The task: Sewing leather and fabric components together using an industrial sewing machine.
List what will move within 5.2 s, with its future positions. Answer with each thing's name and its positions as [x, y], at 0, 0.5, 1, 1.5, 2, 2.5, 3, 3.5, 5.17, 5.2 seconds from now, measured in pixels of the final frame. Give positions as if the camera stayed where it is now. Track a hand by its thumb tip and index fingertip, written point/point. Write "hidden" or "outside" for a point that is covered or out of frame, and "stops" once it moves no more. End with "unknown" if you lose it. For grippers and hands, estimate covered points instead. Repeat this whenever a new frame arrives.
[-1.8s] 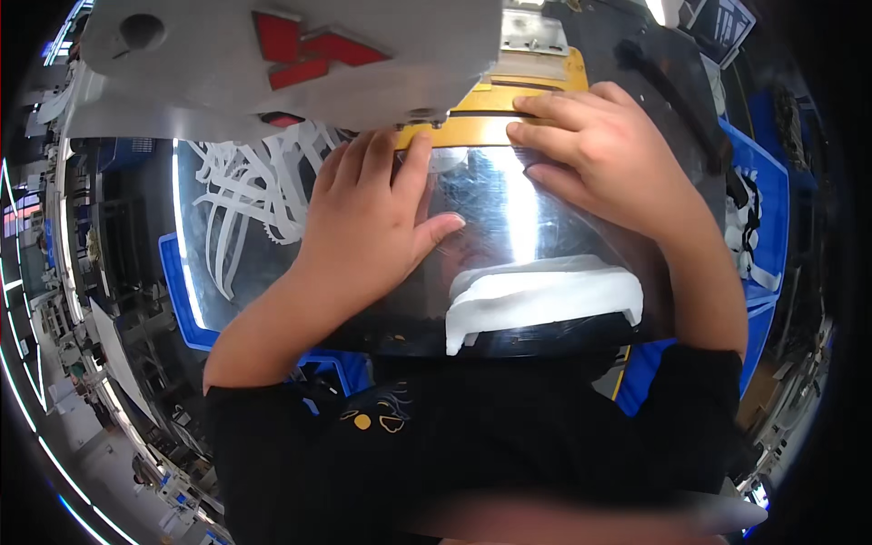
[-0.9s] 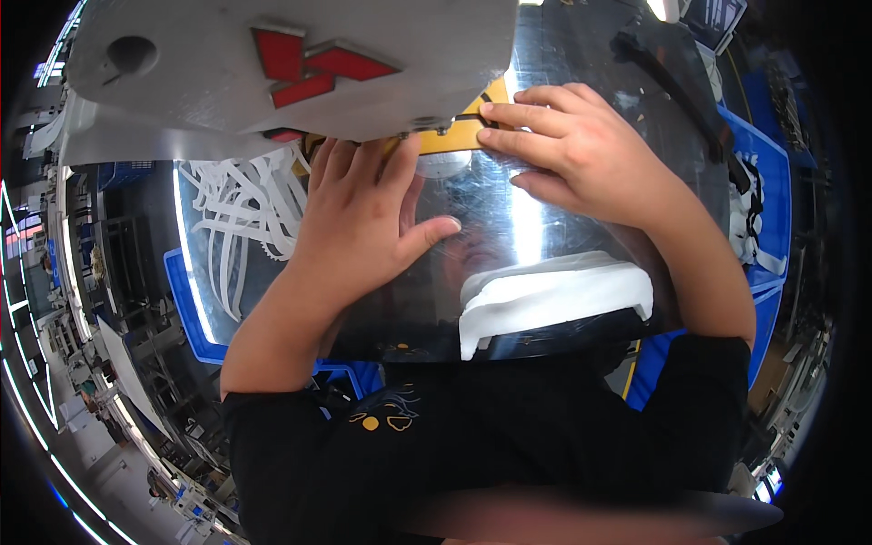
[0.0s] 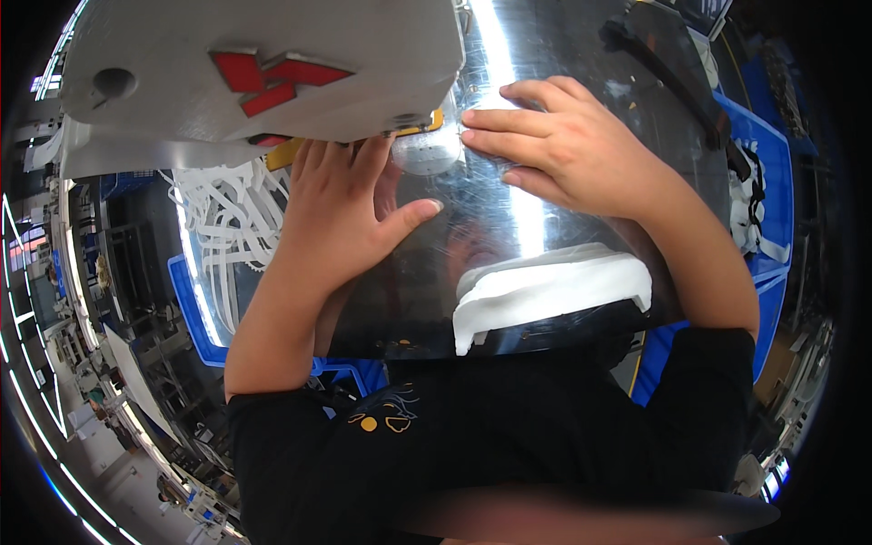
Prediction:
yellow hinged sewing template: [381, 135] [380, 136] [374, 141] [382, 150] [400, 147] [411, 141] [437, 144] [540, 135] [532, 125] [532, 125]
left hand: [427, 209]/[386, 119] [424, 213]/[391, 122] [423, 230]/[396, 131] [438, 265]/[406, 161] [465, 270]/[440, 164] [482, 273]/[464, 164] [469, 248]/[461, 183] [462, 251]/[451, 188] [478, 250]/[473, 192] [470, 260]/[469, 211]
right hand: [505, 171]/[473, 135] [509, 171]/[472, 134] [503, 169]/[473, 135] [511, 166]/[492, 142] [521, 160]/[521, 148] [522, 165]/[526, 153] [531, 164]/[530, 139] [581, 130]/[583, 105] [654, 251]/[664, 245] [645, 253]/[657, 240]

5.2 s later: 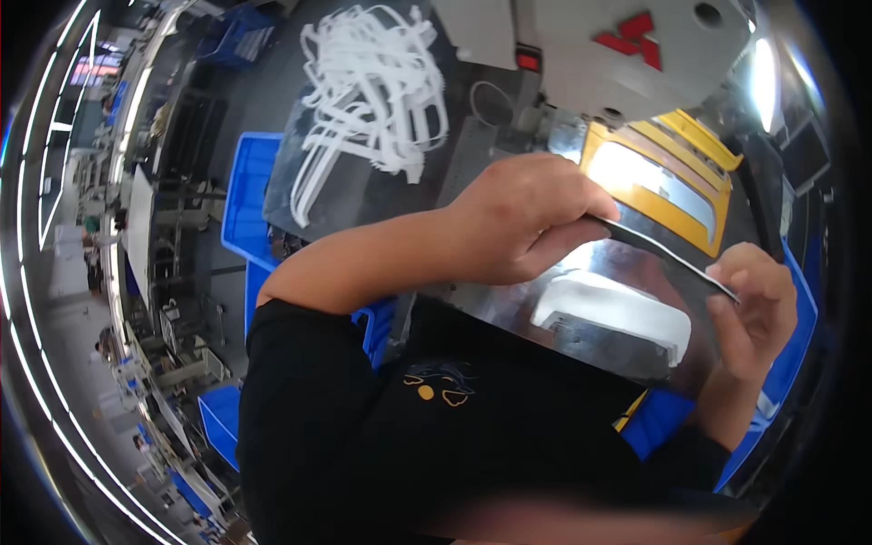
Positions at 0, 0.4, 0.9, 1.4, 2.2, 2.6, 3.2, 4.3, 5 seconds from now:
sewn dark leather piece with white backing: [664, 255] [241, 125] hidden hidden hidden hidden hidden hidden hidden
narrow white notched strip: hidden hidden hidden [319, 12] [310, 39] [282, 40] [637, 220] [659, 172] [660, 177]
left hand: [584, 246]/[608, 206] [216, 169]/[223, 160] [301, 53]/[303, 58] [301, 2]/[296, 6] outside/[300, 0] outside/[271, 4] [596, 254]/[594, 237] [575, 232]/[586, 160] [570, 224]/[584, 163]
right hand: [707, 306]/[724, 292] [718, 202]/[722, 186] [718, 203]/[720, 194] [719, 211]/[717, 204] [689, 225]/[688, 218] [689, 225]/[686, 220] [616, 285]/[638, 249] [706, 219]/[709, 231] [704, 237]/[720, 249]

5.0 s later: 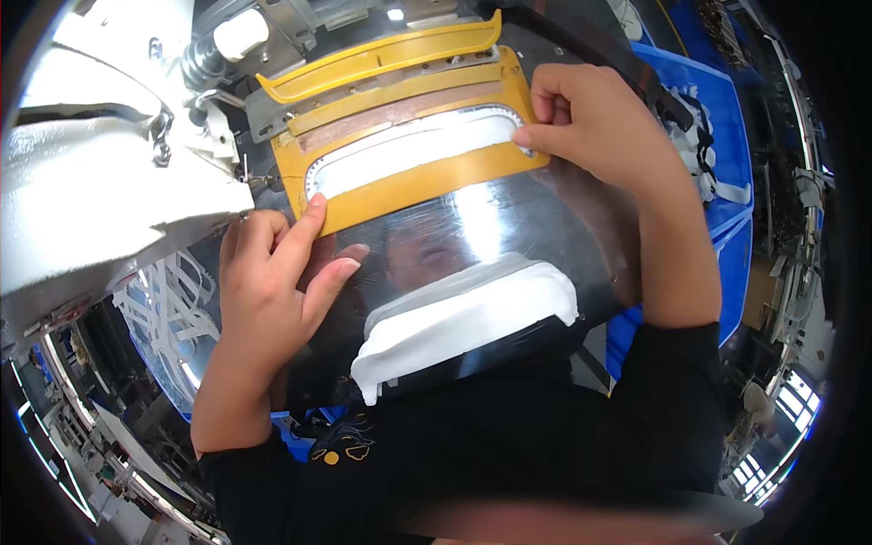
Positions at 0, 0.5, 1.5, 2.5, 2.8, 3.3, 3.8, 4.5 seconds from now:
narrow white notched strip: [411, 131] [388, 134] [414, 128] [406, 131] [407, 129] [399, 130] [403, 130] [426, 136]
left hand: [353, 266]/[317, 200] [351, 267]/[322, 204] [431, 227]/[397, 139] [427, 231]/[389, 143] [430, 235]/[397, 142] [432, 224]/[393, 139] [400, 222]/[388, 160] [370, 342]/[351, 342]
right hand: [523, 137]/[555, 131] [422, 153]/[465, 101] [469, 154]/[463, 138] [460, 162]/[435, 128] [458, 160]/[429, 128] [453, 142]/[429, 120] [453, 131]/[438, 116] outside

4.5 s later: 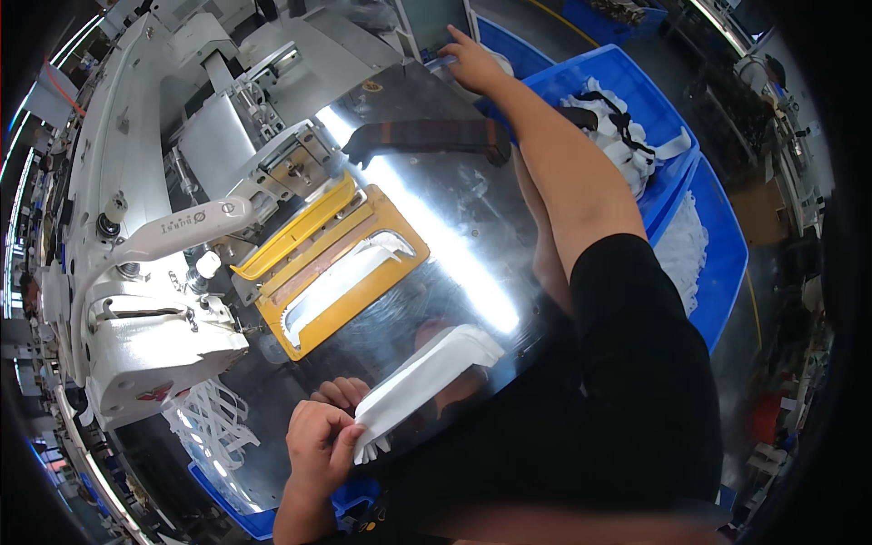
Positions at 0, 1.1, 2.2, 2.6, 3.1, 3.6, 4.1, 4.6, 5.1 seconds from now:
white curved fabric piece: [422, 379] [385, 433] [340, 270] [346, 274] [348, 276] [347, 274] [338, 281] [344, 277] [348, 271]
dark curved leather piece: [425, 136] [425, 136] [425, 136] [425, 136] [425, 136] [425, 136] [425, 136] [425, 136] [403, 107]
left hand: [364, 423]/[350, 426] [384, 503]/[381, 476] [304, 356]/[287, 323] [308, 359]/[294, 327] [305, 369]/[299, 339] [300, 366]/[298, 340] [295, 370]/[291, 348] [308, 374]/[301, 346] [329, 374]/[310, 345]
right hand: [451, 68]/[437, 55] [403, 466]/[344, 418] [380, 240]/[419, 239] [390, 243]/[430, 243] [398, 241]/[438, 237] [411, 241]/[442, 231] [420, 249]/[395, 250] [433, 249]/[413, 243] [408, 117]/[413, 95]

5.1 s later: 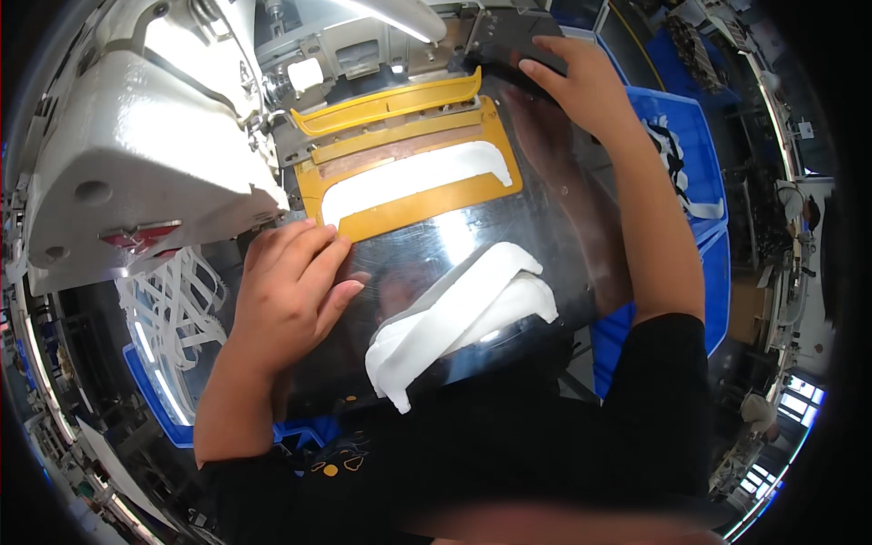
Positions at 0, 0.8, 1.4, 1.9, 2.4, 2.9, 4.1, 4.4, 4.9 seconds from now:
dark curved leather piece: [525, 48] [531, 80] [364, 193] [370, 193] [400, 181] [411, 179] stops
left hand: [350, 283]/[340, 242] [350, 277]/[336, 239] [339, 266]/[326, 230] [337, 273]/[332, 231] [334, 272]/[328, 220] [340, 278]/[331, 222] [337, 285]/[324, 226] [333, 288]/[320, 226] [330, 289]/[320, 227]
right hand: [530, 59]/[539, 43] [552, 72]/[544, 71] [369, 172]/[384, 161] [371, 184]/[387, 166] [439, 166]/[455, 143] [480, 155]/[504, 154] [514, 190]/[499, 179] [491, 176]/[510, 165] [483, 166]/[522, 158]

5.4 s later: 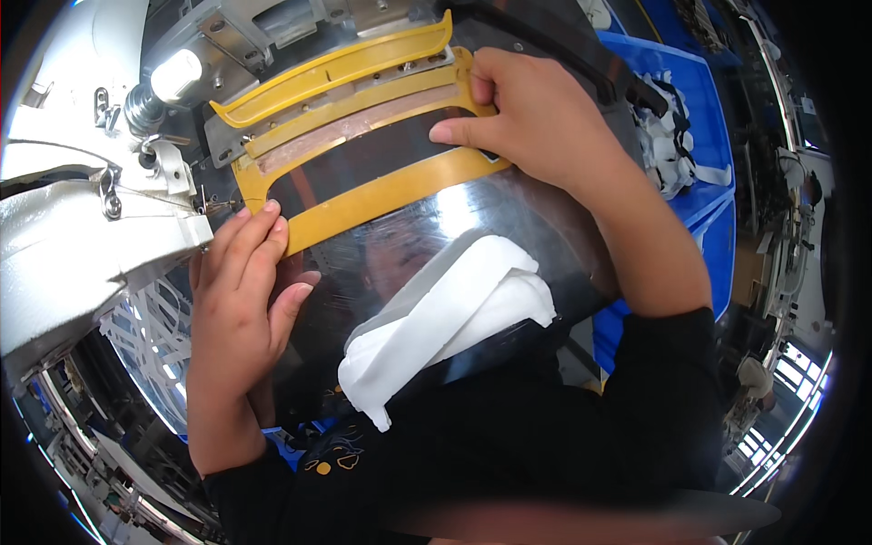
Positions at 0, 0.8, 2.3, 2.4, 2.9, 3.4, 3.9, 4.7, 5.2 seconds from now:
yellow hinged sewing template: [365, 147] [365, 147] [303, 183] [303, 184] [299, 190] [300, 188] [329, 169] [351, 105] [343, 109]
left hand: [297, 285]/[280, 225] [301, 288]/[281, 239] [333, 292]/[307, 230] [332, 292]/[306, 228] [339, 306]/[301, 229] [345, 304]/[306, 230] [375, 301]/[349, 214] [359, 296]/[344, 222] [334, 289]/[298, 218]
right hand: [438, 134]/[492, 112] [497, 148]/[481, 124] [474, 164]/[425, 176] [467, 170]/[418, 182] [445, 186]/[397, 195] [439, 191]/[394, 194] [425, 203]/[391, 190] [438, 138]/[402, 116] [433, 136]/[398, 116]

